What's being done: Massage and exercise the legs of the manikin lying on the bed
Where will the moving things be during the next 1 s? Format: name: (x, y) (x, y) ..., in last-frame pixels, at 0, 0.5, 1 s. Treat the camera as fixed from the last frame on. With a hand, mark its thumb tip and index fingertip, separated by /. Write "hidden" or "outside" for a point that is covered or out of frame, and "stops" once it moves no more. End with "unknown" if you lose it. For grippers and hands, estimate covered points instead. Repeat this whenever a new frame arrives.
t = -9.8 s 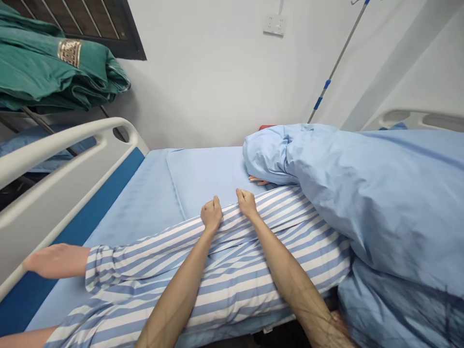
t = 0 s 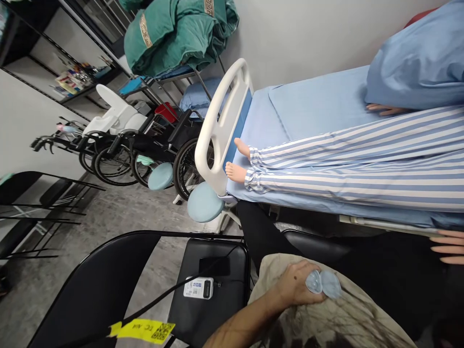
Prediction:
left hand: (325, 298)/(325, 276) (325, 296)/(324, 276) (318, 285)/(318, 267)

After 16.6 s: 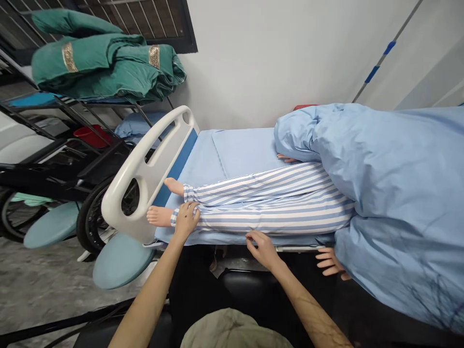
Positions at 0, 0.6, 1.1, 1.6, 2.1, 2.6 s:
left hand: (197, 208)/(200, 204) (198, 198)/(198, 188) (202, 174)/(206, 178) (208, 174)/(209, 180) (207, 174)/(207, 181) (219, 173)/(220, 180)
right hand: (249, 239)/(245, 239) (243, 207)/(243, 210) (202, 170)/(209, 178) (208, 169)/(212, 178) (212, 168)/(217, 177) (218, 164)/(224, 173)

